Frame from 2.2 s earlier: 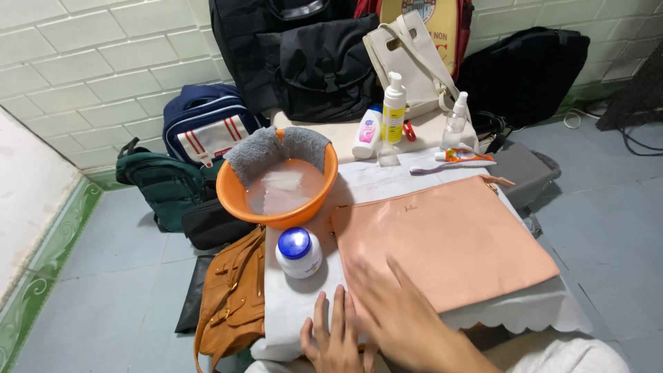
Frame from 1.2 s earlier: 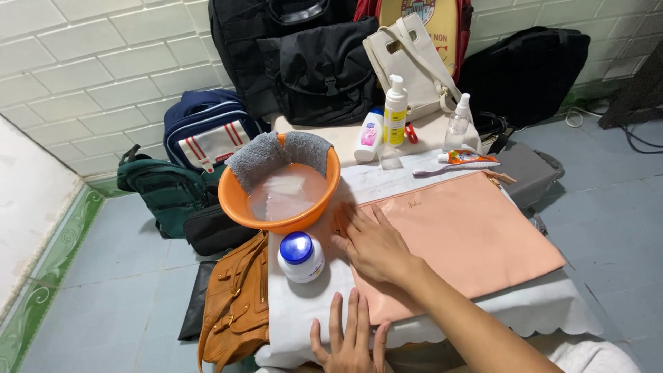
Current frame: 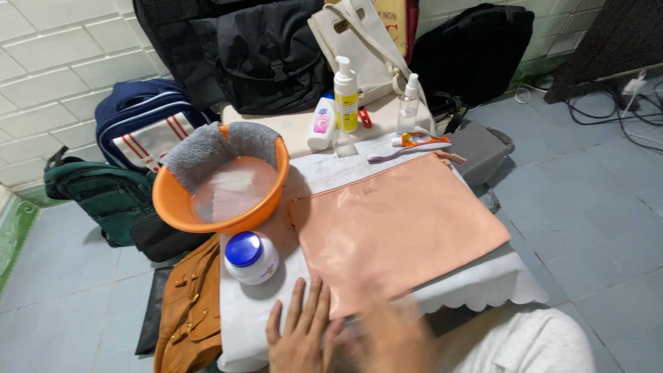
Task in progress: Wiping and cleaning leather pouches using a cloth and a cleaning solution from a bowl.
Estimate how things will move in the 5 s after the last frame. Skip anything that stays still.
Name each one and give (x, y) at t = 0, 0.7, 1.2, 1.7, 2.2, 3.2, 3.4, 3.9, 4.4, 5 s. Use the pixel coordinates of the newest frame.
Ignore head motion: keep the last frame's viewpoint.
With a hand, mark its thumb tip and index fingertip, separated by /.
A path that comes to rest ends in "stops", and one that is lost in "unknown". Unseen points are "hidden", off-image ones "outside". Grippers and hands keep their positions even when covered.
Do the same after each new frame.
right hand: (341, 330)/(356, 289) (377, 312)/(381, 275) (327, 336)/(331, 292) (323, 304)/(314, 279) (286, 278)/(296, 242) (302, 250)/(295, 236) (350, 194)/(367, 176) (318, 222)/(328, 198) (400, 221)/(406, 197) (359, 302)/(349, 274)

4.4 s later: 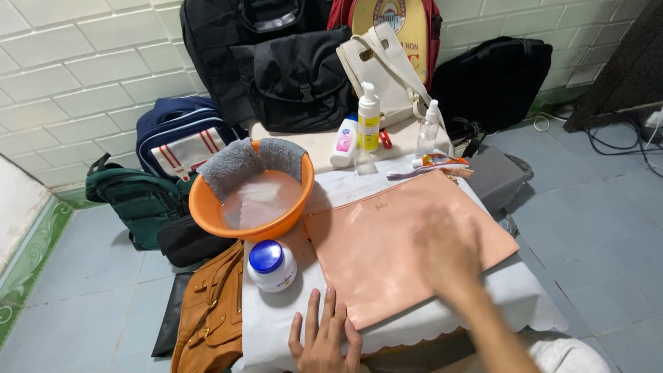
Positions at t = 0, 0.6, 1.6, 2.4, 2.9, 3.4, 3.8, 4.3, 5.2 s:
peach leather pouch: (409, 243) (410, 244) (408, 243) (411, 239) (406, 245) (408, 248) (410, 248) (395, 254) (397, 256)
left hand: (348, 329)/(343, 305) (349, 328)/(344, 309) (356, 331)/(339, 303) (347, 332)/(348, 314) (343, 333)/(345, 319) (357, 320)/(323, 301) (346, 296)/(335, 300) (328, 295)/(318, 303) (331, 298)/(324, 311)
right hand: (419, 237)/(425, 214) (379, 313)/(370, 285) (330, 310)/(331, 284) (313, 277)/(317, 253) (389, 221)/(407, 205) (415, 227)/(425, 204) (409, 247)/(419, 223) (395, 213)/(413, 192) (393, 201)/(415, 182)

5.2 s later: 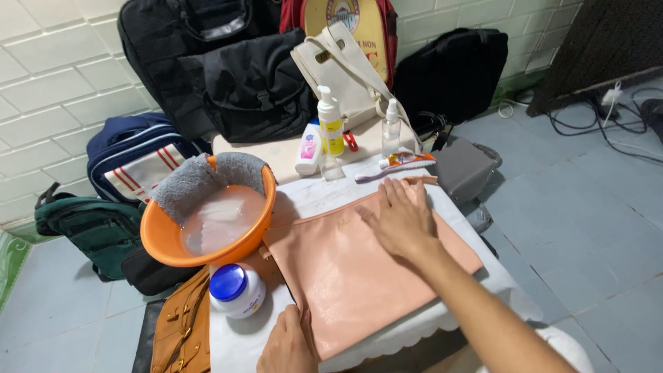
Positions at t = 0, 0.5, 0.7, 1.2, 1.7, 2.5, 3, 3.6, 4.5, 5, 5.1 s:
left hand: (305, 313)/(299, 327) (303, 315)/(297, 323) (303, 314)/(297, 325) (302, 315)/(297, 324) (305, 311)/(298, 317) (290, 318)/(285, 307) (294, 317)/(284, 306) (293, 316)/(283, 303) (292, 320)/(283, 306) (296, 307)/(284, 299) (296, 305)/(285, 298)
right hand: (359, 207)/(382, 184) (372, 217)/(369, 200) (345, 225)/(357, 207) (402, 250)/(410, 222) (355, 302)/(349, 282) (356, 246)/(374, 220) (383, 222)/(397, 196) (397, 239)/(422, 205) (395, 324)/(365, 313) (349, 355)/(359, 307) (396, 320)/(406, 284)

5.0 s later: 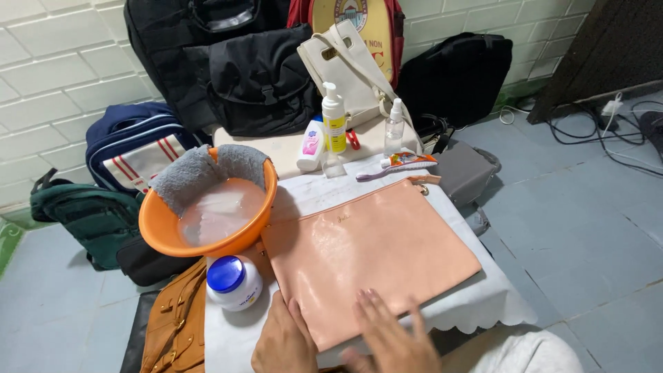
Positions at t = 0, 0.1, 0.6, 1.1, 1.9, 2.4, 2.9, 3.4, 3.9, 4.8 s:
right hand: (344, 354)/(355, 307) (392, 321)/(404, 286) (327, 363)/(334, 317) (337, 352)/(358, 310) (425, 263)/(431, 237) (420, 292)/(434, 254) (401, 230)/(414, 204) (443, 297)/(451, 270) (419, 318)/(428, 278) outside/(349, 312)

